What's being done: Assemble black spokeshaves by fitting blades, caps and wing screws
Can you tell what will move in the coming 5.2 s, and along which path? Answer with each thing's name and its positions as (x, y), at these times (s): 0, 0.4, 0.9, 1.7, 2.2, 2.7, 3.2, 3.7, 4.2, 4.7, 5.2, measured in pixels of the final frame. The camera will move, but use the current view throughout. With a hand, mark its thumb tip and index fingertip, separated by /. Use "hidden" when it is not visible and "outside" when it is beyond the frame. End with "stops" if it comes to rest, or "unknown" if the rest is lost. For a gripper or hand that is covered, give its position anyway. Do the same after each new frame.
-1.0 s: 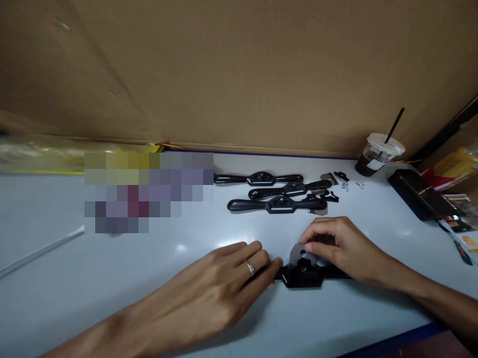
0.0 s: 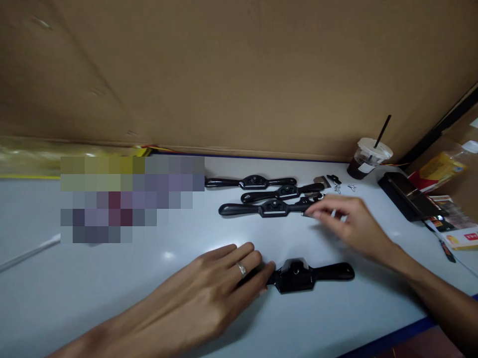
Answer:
silver wing screw: (353, 188) (353, 188) (349, 190) (344, 192) (294, 245) (278, 266) (279, 264) (282, 263) (285, 265) (288, 266) (289, 268)
left hand: (259, 275)/(274, 268) (264, 286)/(276, 261) (266, 283)/(279, 263) (256, 273)/(271, 273) (254, 271)/(269, 272) (258, 273)/(271, 271) (260, 274)/(271, 272) (257, 273)/(268, 272) (256, 273)/(268, 272) (257, 274)/(268, 273) (259, 276)/(269, 276)
right hand: (314, 213)/(304, 217) (362, 185)/(358, 182) (347, 186)/(338, 179) (351, 191)/(346, 194) (300, 242)/(304, 250) (291, 261)/(291, 271) (294, 259)/(287, 268) (298, 250)/(305, 270) (308, 252)/(297, 265) (306, 263)/(295, 276) (311, 253)/(280, 252)

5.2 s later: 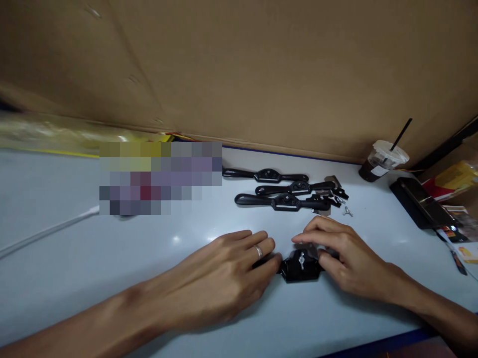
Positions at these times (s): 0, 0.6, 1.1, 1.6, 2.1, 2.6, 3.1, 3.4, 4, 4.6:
left hand: (271, 265)/(279, 267) (269, 267)/(276, 270) (270, 264)/(280, 266) (271, 265)/(279, 266) (269, 265)/(276, 268) (271, 264)/(280, 264) (270, 266)/(279, 267) (266, 270)/(273, 269) (274, 269)/(287, 257) (275, 268)/(280, 261)
right hand: (321, 249)/(291, 245) (316, 250)/(292, 255) (324, 237)/(303, 243) (329, 250)/(322, 274) (328, 244)/(295, 232) (327, 243)/(310, 256) (324, 245)/(311, 252) (323, 269)/(307, 259) (320, 268)/(309, 267) (325, 264)/(313, 265)

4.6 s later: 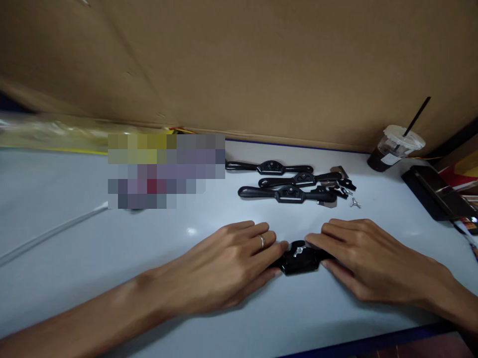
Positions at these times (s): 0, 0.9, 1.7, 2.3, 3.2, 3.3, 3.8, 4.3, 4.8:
left hand: (280, 260)/(285, 253) (279, 263)/(279, 260) (277, 260)/(285, 253) (278, 261)/(290, 249) (279, 259)/(285, 252) (279, 260)/(285, 252) (279, 262)/(280, 260) (279, 261)/(274, 268) (277, 263)/(274, 265)
right hand: (331, 257)/(318, 257) (336, 260)/(325, 265) (330, 248)/(330, 253) (326, 259)/(312, 252) (322, 245)/(310, 246) (321, 246)/(306, 250) (300, 249)/(310, 257) (298, 250)/(310, 260) (321, 257)/(330, 255)

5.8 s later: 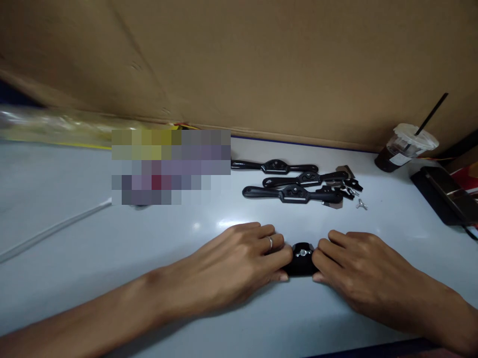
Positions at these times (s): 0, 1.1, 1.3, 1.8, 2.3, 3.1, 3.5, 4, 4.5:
black spokeshave body: (302, 264) (295, 268) (294, 268) (303, 262) (309, 258) (305, 244) (308, 235) (366, 168) (357, 164)
steel blade with black cap: (302, 253) hidden hidden (302, 250) (307, 248) (304, 236) (307, 229) (367, 165) (359, 160)
silver wing screw: (302, 253) (299, 255) (300, 254) (302, 250) (308, 249) (304, 237) (307, 230) (368, 163) (360, 159)
left hand: (291, 269)/(275, 272) (290, 268)/(278, 271) (288, 267)/(278, 274) (284, 264)/(277, 268) (282, 255)/(293, 241) (273, 242)/(285, 241) (273, 232)/(293, 210) (270, 218)/(282, 189) (260, 220)/(285, 209)
right hand: (324, 266)/(323, 276) (307, 249)/(314, 262) (312, 249)/(311, 264) (310, 257)/(324, 244) (335, 264)/(326, 257) (331, 249)/(324, 246) (335, 240)/(328, 241) (379, 181)/(379, 179) (368, 175)/(367, 176)

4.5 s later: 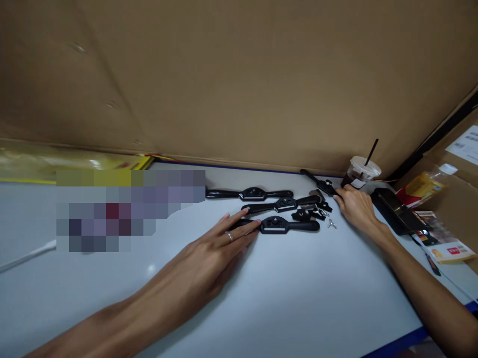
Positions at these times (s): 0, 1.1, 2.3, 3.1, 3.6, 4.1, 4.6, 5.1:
black spokeshave body: (326, 187) (314, 200) stops
steel blade with black cap: (327, 184) (314, 197) stops
silver wing screw: (329, 183) (315, 194) stops
black spokeshave body: (274, 226) (278, 278) (279, 279) (278, 280) (278, 280) (282, 281) (283, 284) (285, 284)
slotted steel blade: hidden (300, 251) (294, 245) (297, 246) (302, 246) (301, 250) (286, 263) (285, 275)
black spokeshave cap: hidden (294, 239) (260, 226) stops
left hand: (235, 250)/(262, 235) (239, 278)/(281, 267) (239, 284)/(273, 277) (253, 281)/(268, 280) (252, 280)/(268, 280) (252, 276)/(274, 269) (249, 284)/(255, 283) (253, 284)/(259, 288)
right hand: (336, 196)/(336, 197) (312, 228)/(309, 234) (308, 248)/(292, 253) (302, 247)/(307, 241) (304, 243)/(304, 248) (307, 257)/(307, 245) (290, 259)/(292, 263) (287, 264)/(283, 274)

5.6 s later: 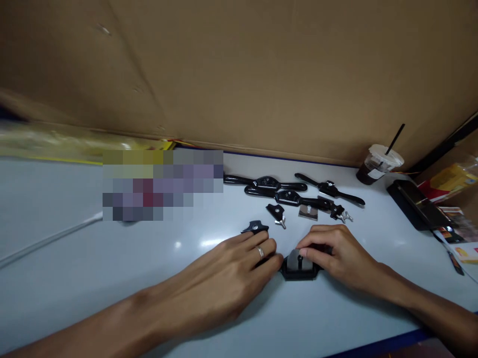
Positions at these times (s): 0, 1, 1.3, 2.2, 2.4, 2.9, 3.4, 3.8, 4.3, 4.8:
black spokeshave cap: (255, 228) (258, 229) (257, 229) (296, 243) (303, 246) (299, 264) stops
silver wing screw: (348, 216) (348, 216) (348, 216) (348, 216) (348, 216) (348, 216) (348, 216) (347, 216) (307, 248) (301, 254)
left hand: (265, 263)/(276, 270) (254, 229)/(267, 229) (247, 223)/(260, 221) (267, 256)/(285, 249) (272, 263)/(276, 260) (272, 269)/(273, 271) (272, 266)/(278, 270) (273, 264)/(283, 265) (264, 259)/(283, 263) (268, 259)/(282, 264)
right hand: (299, 250)/(295, 258) (321, 222)/(314, 230) (320, 225)/(316, 233) (308, 240)/(307, 251) (312, 242)/(315, 251) (311, 246)/(307, 249) (356, 210)/(354, 215) (358, 215)/(359, 221) (314, 247)/(316, 261) (309, 252)/(311, 267)

